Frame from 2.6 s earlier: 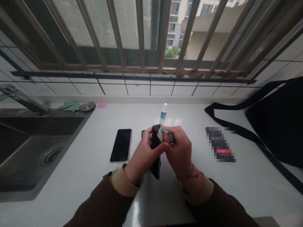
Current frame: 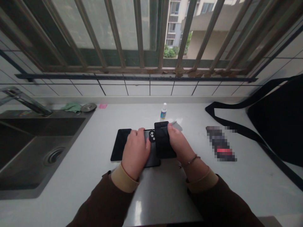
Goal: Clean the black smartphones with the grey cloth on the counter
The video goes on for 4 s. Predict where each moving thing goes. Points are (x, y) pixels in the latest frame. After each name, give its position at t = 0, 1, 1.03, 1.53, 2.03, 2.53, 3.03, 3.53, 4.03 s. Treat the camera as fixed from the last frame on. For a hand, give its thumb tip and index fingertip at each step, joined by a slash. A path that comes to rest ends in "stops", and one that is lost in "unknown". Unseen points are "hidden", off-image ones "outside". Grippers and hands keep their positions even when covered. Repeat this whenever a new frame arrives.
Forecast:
black smartphone: (163, 140) (160, 141) (160, 141) (159, 139) (160, 141) (162, 145) (154, 135) (146, 130) (156, 141)
left hand: (146, 139)/(144, 131) (153, 134)/(156, 131) (153, 134)/(156, 131) (154, 133)/(158, 132) (156, 133)/(160, 133) (157, 135)/(162, 139) (147, 130)/(151, 133) (140, 128)/(142, 129) (152, 133)/(155, 137)
right hand: (168, 123)/(161, 131) (162, 127)/(161, 126) (163, 127)/(161, 126) (167, 126)/(167, 120) (172, 124)/(163, 124) (179, 120)/(166, 131) (172, 122)/(160, 136) (160, 127)/(158, 140) (163, 126)/(160, 129)

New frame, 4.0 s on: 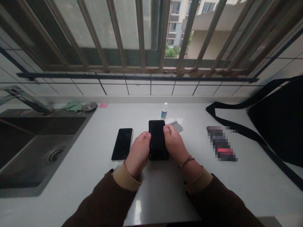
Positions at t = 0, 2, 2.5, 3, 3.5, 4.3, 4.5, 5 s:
black smartphone: (158, 140) hidden (158, 149) stops
black smartphone with silver edge: (122, 144) (155, 150) (145, 136) (147, 131) (143, 129) (135, 133) (137, 137) (133, 140)
small white spray bottle: (164, 111) (164, 111) (164, 111) (164, 111) (164, 111) (164, 111) (164, 111) (146, 110)
left hand: (154, 132)/(157, 136) (146, 124)/(153, 133) (128, 121)/(134, 128) (129, 122)/(134, 127) (124, 122)/(129, 128) (144, 129)/(122, 119) (144, 138)/(128, 121) (139, 139)/(129, 134)
right hand: (165, 126)/(161, 129) (159, 129)/(150, 133) (159, 128)/(155, 145) (162, 125)/(160, 138) (149, 140)/(152, 131) (159, 125)/(159, 121) (162, 113)/(170, 106) (143, 114)/(147, 113)

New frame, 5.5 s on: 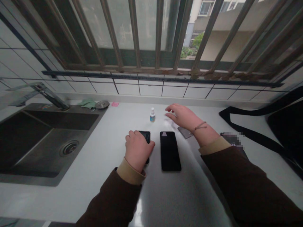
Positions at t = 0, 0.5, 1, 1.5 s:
grey cloth: (185, 132) (181, 129) (169, 123) (171, 123)
right hand: (166, 115)/(165, 112) (180, 122)/(179, 125) (170, 117)/(170, 115) (162, 139)/(166, 134)

